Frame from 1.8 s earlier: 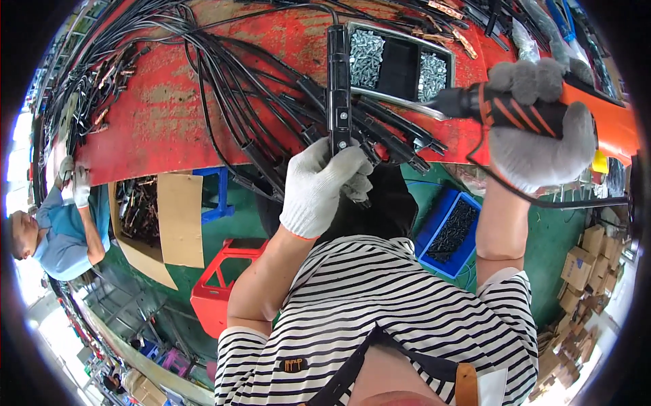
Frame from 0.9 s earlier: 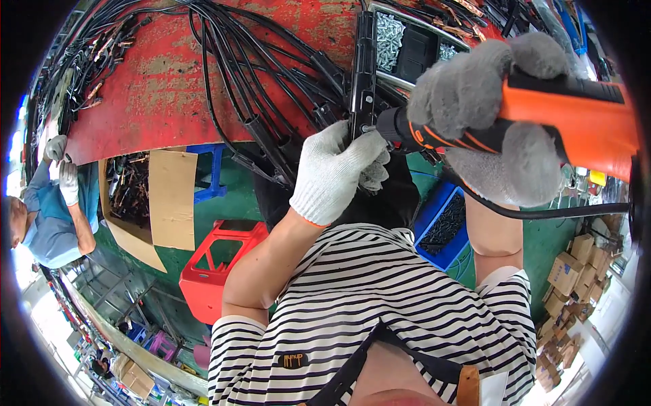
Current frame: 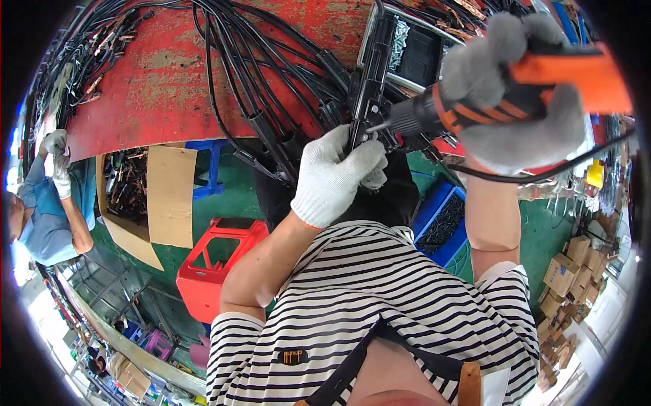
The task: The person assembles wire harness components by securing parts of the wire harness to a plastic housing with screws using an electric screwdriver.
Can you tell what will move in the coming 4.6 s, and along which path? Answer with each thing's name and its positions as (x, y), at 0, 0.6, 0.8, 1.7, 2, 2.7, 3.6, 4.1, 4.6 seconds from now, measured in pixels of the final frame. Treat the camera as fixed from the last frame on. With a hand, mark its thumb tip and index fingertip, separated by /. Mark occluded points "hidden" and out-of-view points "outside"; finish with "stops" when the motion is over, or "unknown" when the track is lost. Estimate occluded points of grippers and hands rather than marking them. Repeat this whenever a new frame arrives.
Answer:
orange and black electric screwdriver: (514, 96) (392, 78) (423, 73) (512, 123) (499, 147) (499, 152) (558, 119) (508, 83) (503, 90)
black plastic housing with cable: (372, 86) (345, 101) (340, 93) (350, 89) (353, 92) (357, 97) (341, 92) (344, 93) (375, 85)
left hand: (377, 144)/(376, 146) (310, 102)/(361, 116) (310, 99)/(355, 117) (323, 96)/(351, 112) (326, 95)/(353, 121) (335, 104)/(356, 120) (308, 102)/(349, 128) (312, 104)/(354, 121) (360, 117)/(369, 121)
right hand: (570, 101)/(540, 28) (379, 42)/(352, 40) (418, 50)/(394, 46) (568, 151)/(545, 47) (539, 227)/(545, 117) (528, 183)/(517, 89) (587, 120)/(577, 81) (498, 67)/(512, 67) (440, 51)/(422, 45)

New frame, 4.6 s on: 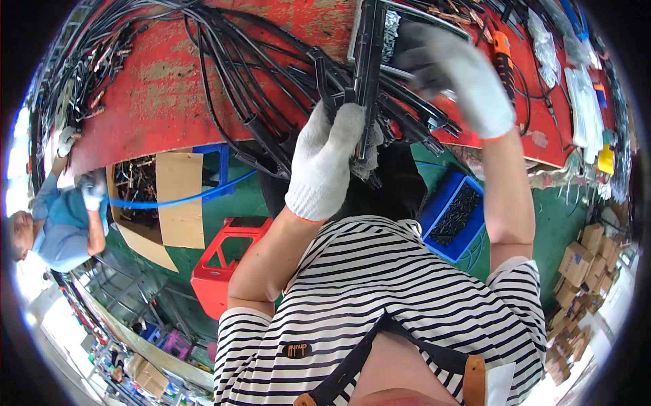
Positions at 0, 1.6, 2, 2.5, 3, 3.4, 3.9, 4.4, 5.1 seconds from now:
black plastic housing with cable: (367, 79) (363, 93) (363, 89) (359, 89) (352, 85) (337, 85) (347, 138) (360, 113) (360, 113)
left hand: (353, 112)/(364, 116) (337, 156)/(380, 152) (330, 137)/(380, 142) (327, 139)/(373, 141) (321, 135)/(371, 141) (312, 134)/(360, 138) (367, 217)/(371, 207) (369, 203)/(365, 189) outside
right hand: (432, 39)/(416, 34) (355, 9)/(316, 34) (350, 13)/(351, 48) (349, 13)/(348, 44) (340, 13)/(332, 41) (318, 16)/(310, 48) (328, 154)/(355, 122) outside (422, 4)/outside

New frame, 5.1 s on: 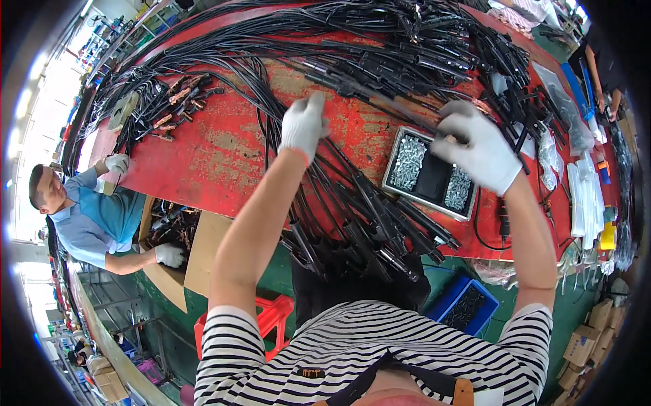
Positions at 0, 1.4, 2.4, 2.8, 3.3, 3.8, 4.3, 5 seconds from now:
black plastic housing with cable: (402, 112) (361, 184) (360, 193) (361, 200) (354, 196) (350, 194) (352, 170) (377, 176)
left hand: (322, 94)/(323, 106) (330, 139)/(348, 155) (348, 179)/(367, 184) (358, 193)/(374, 191) (351, 189)/(371, 180) (348, 187)/(367, 184) (363, 175)/(361, 178) (327, 203)/(352, 211)
right hand: (443, 150)/(448, 136) (397, 204)/(392, 186) (383, 197)/(380, 181) (381, 184)/(376, 171) (380, 184)/(373, 173) (378, 186)/(374, 174) (375, 190)/(359, 197) (373, 197)/(363, 193)

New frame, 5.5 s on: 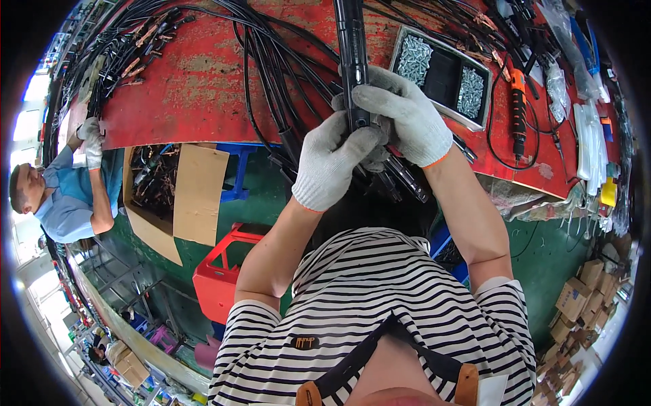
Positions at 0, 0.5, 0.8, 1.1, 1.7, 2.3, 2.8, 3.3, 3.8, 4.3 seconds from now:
black plastic housing with cable: (353, 63) (349, 59) (348, 62) (343, 65) (352, 71) (361, 72) (375, 76) (376, 84) (375, 89) (379, 84)
left hand: (372, 130)/(373, 124) (369, 137)/(371, 127) (369, 137)/(369, 129) (369, 138)/(370, 131) (354, 136)/(361, 129) (363, 138)/(369, 132) (380, 135)/(384, 131) (385, 140)/(386, 141) (379, 146)/(382, 145) (376, 138)/(382, 136)
right hand: (359, 91)/(344, 88) (378, 72)/(348, 87) (362, 89)/(342, 87) (352, 98)/(340, 89) (479, 80)/(478, 70) (423, 68)/(426, 64) (421, 85)/(414, 80) (393, 110)/(393, 101) (374, 113)/(382, 106) (481, 95)/(480, 85)

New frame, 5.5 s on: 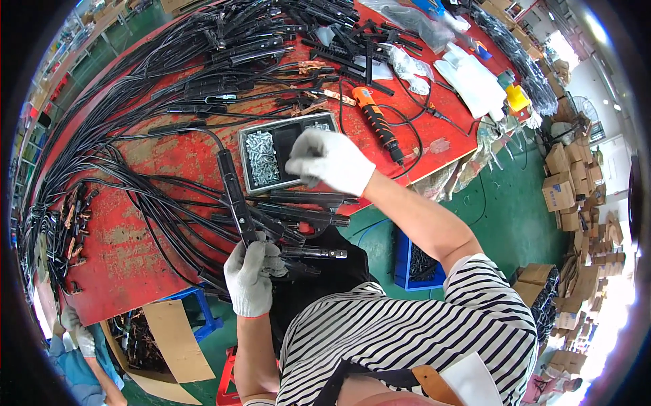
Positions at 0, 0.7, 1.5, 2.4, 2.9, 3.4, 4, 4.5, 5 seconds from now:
orange and black electric screwdriver: (376, 120) (376, 120) (376, 120) (380, 111) (429, 87) (267, 231) (241, 241) (220, 265) (233, 245)
small silver screw: (242, 220) (253, 216) (255, 217) (248, 210) (253, 209) (254, 215) (254, 214) (257, 217) (255, 222)
small silver screw: hidden (268, 237) hidden (252, 225) (262, 230) (264, 237) (264, 236) (266, 240) (264, 245)
left hand: (255, 244)/(261, 237) (269, 241)/(275, 238) (268, 241)/(273, 236) (259, 237)/(265, 231) (267, 236)/(275, 235) (271, 241)/(278, 240) (272, 240)/(278, 241) (273, 243)/(280, 244) (270, 249)/(275, 243)
right hand: (290, 168)/(296, 163) (274, 238)/(270, 223) (260, 240)/(266, 227) (373, 120)/(386, 109) (440, 75)/(423, 56) (327, 193)/(272, 137) (293, 203)/(250, 153) (268, 228)/(233, 183) (281, 192)/(244, 151)

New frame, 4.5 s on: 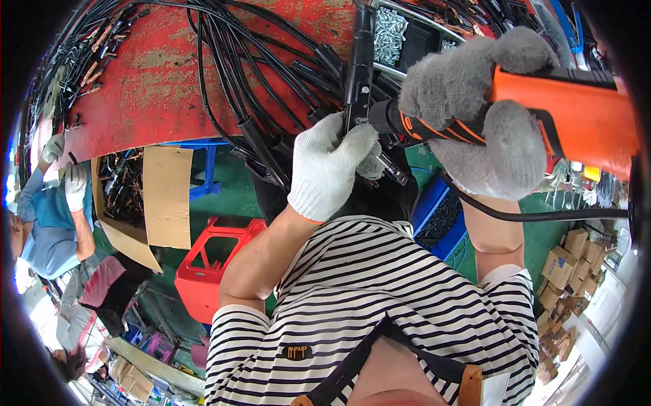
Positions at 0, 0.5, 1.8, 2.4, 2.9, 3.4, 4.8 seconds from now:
orange and black electric screwdriver: (498, 120) (506, 101) (523, 86) (505, 93) (491, 102) (479, 71) (548, 83)
black plastic housing with cable: (360, 71) (353, 71) (323, 82) (324, 78) (324, 86) (321, 85) (310, 93)
small silver screw: (365, 89) (357, 94) (328, 105) (330, 107) (331, 110) (329, 109) (318, 126)
small silver screw: (360, 121) (351, 126) (324, 140) (324, 141) (325, 144) (327, 143) (318, 161)
left hand: (370, 130)/(371, 134) (361, 134)/(363, 130) (287, 85)/(332, 103) (289, 82)/(328, 110) (295, 85)/(329, 99) (296, 86)/(330, 107) (281, 103)/(320, 120)
right hand: (527, 121)/(507, 28) (561, 98)/(527, 15) (565, 70)/(514, 11) (572, 106)/(536, 16) (553, 183)/(538, 40) (518, 36)/outside (604, 90)/(582, 50)

